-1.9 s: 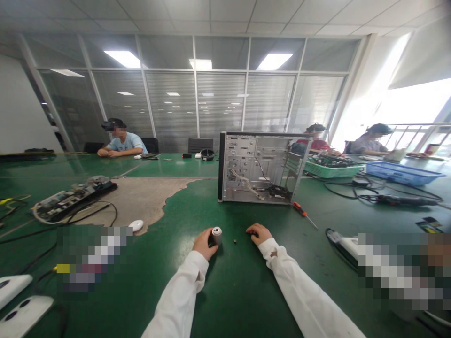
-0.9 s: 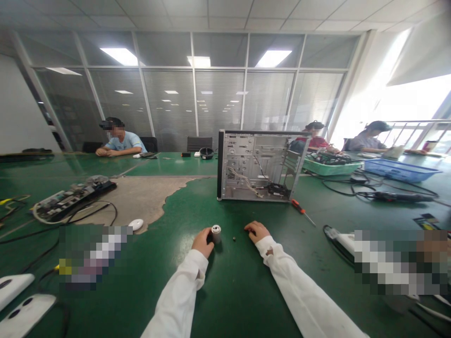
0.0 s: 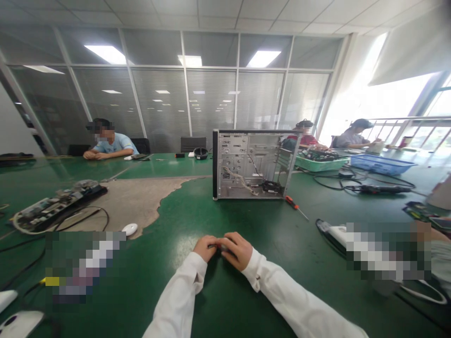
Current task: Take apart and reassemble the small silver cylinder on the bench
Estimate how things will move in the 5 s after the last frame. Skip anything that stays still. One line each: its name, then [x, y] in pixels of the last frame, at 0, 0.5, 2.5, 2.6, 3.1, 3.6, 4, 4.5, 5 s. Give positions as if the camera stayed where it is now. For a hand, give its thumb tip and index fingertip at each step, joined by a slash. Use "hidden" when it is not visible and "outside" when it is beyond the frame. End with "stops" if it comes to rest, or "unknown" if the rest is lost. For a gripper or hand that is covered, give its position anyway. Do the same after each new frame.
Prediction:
small silver cylinder: [219, 245] [317, 247] [350, 258] [350, 258] [350, 258] hidden hidden hidden hidden
small silver cylinder: hidden hidden hidden hidden [376, 279] [228, 243] [219, 236] [221, 235] [217, 234]
left hand: [215, 248]/[224, 247] [219, 247]/[226, 243] [217, 245]/[223, 239] [217, 246]/[223, 239] [217, 246]/[223, 240] [211, 242]/[215, 230] [211, 238]/[211, 221] [222, 241]/[223, 229] [220, 238]/[219, 228]
right hand: [225, 255]/[217, 242] [315, 250]/[311, 241] [358, 248]/[357, 248] [358, 251]/[355, 248] [369, 278]/[367, 266] [231, 248]/[228, 225] [228, 243]/[228, 221] [232, 240]/[229, 222] [232, 242]/[228, 224]

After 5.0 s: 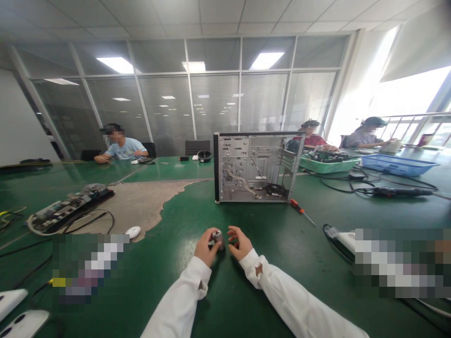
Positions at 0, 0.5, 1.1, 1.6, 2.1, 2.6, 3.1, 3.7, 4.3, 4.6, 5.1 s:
small silver cylinder: [216, 238] [217, 239] [219, 244] [223, 245] [227, 235] [230, 232] [232, 231] [228, 241] [220, 238] [221, 238] [225, 241]
left hand: [220, 243]/[219, 232] [215, 235]/[212, 229] [217, 236]/[217, 237] [218, 235]/[220, 239] [217, 238]/[219, 235] [218, 238]/[220, 231] [228, 244]/[223, 226] [228, 248]/[223, 228] [222, 244]/[215, 229] [223, 248]/[218, 234] [226, 253]/[225, 239]
right hand: [233, 247]/[229, 228] [228, 254]/[224, 231] [225, 250]/[225, 230] [223, 254]/[220, 237] [228, 240]/[231, 235] [232, 233]/[231, 235] [234, 235]/[232, 233] [228, 250]/[226, 237] [229, 247]/[229, 229] [230, 243]/[228, 232] [228, 242]/[226, 237]

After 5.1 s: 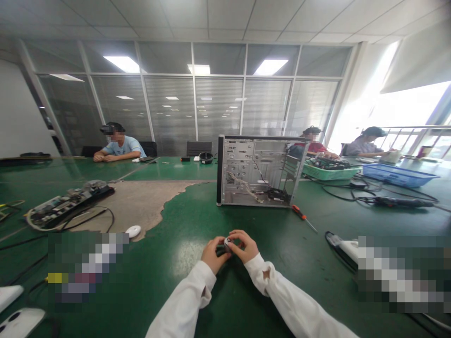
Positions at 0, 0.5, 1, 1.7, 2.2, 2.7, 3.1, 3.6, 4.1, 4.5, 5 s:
small silver cylinder: [228, 244] [228, 245] [213, 237] [213, 237] [213, 238] [216, 240] [217, 241] [249, 265] [422, 329] outside outside
tiny dark cap: hidden [231, 235] hidden hidden hidden hidden [241, 243] [241, 243] [241, 243] [241, 243] hidden
left hand: [228, 256]/[227, 242] [228, 256]/[228, 242] [212, 248]/[211, 235] [210, 248]/[211, 236] [209, 248]/[211, 236] [210, 249]/[214, 237] [209, 250]/[214, 237] [231, 263]/[235, 242] [231, 258]/[234, 242] stops
right hand: [231, 245]/[229, 240] [233, 236]/[232, 235] [243, 248]/[239, 244] [242, 246]/[235, 244] [243, 243]/[237, 241] [246, 248]/[239, 237] [249, 253]/[242, 237] [251, 273]/[242, 256] [404, 319]/[418, 299] [303, 293]/[294, 270] [247, 251]/[241, 255]

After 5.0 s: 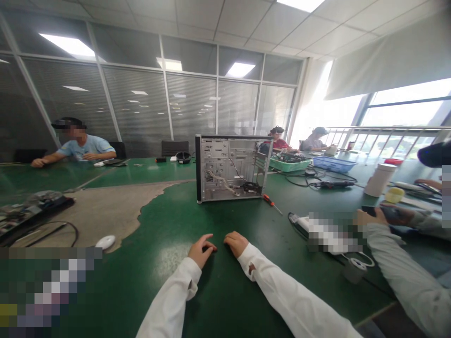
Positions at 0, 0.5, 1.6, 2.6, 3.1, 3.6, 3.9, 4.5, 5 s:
small silver cylinder: [313, 245] [313, 245] [313, 245] [232, 238] [208, 236] [212, 241] [213, 243] [209, 239] [212, 243]
left hand: [212, 249]/[214, 237] [213, 248]/[215, 237] [213, 248]/[215, 237] [209, 247]/[209, 233] [204, 240]/[200, 225] [212, 246]/[212, 236] [214, 247]/[214, 238] [211, 246]/[210, 235] [215, 249]/[209, 235]
right hand: [228, 241]/[223, 246] [354, 257]/[351, 251] [339, 246]/[339, 237] [233, 242]/[227, 224] [217, 246]/[214, 224] [220, 245]/[216, 224] [222, 245]/[216, 225] [225, 254]/[210, 235] [221, 254]/[211, 232]

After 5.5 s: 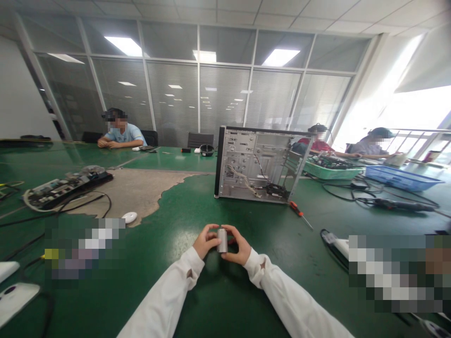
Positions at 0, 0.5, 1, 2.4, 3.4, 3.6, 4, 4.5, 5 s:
small silver cylinder: [223, 240] [222, 242] [223, 241] [228, 235] [212, 231] [216, 234] [221, 236] [220, 237] [215, 230]
left hand: [221, 241]/[219, 228] [218, 241]/[220, 227] [219, 234]/[221, 228] [220, 234]/[221, 228] [212, 228]/[215, 228] [218, 236]/[216, 227] [225, 246]/[224, 234] [224, 247]/[223, 233] [217, 240]/[217, 226]
right hand: [224, 258]/[223, 228] [222, 260]/[223, 231] [224, 249]/[225, 234] [230, 234]/[233, 231] [224, 241]/[230, 224] [229, 234]/[230, 226] [232, 232]/[233, 226] [223, 234]/[222, 231] [236, 234]/[235, 233]

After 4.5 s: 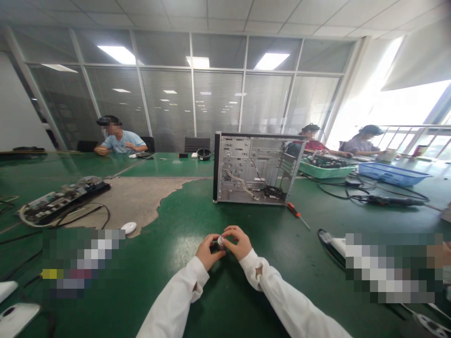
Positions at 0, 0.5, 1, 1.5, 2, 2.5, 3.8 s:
small silver cylinder: [220, 243] [215, 237] [216, 239] [217, 241] [227, 256] [289, 257] [335, 268]
left hand: [224, 253]/[223, 239] [218, 247]/[216, 233] [213, 248]/[215, 233] [211, 250]/[217, 235] [224, 258]/[229, 251] stops
right hand: [223, 241]/[222, 238] [236, 240]/[235, 238] [252, 250]/[249, 240] [253, 249]/[249, 239] [234, 264]/[228, 246] [286, 257]/[285, 248] [280, 249]/[274, 246]

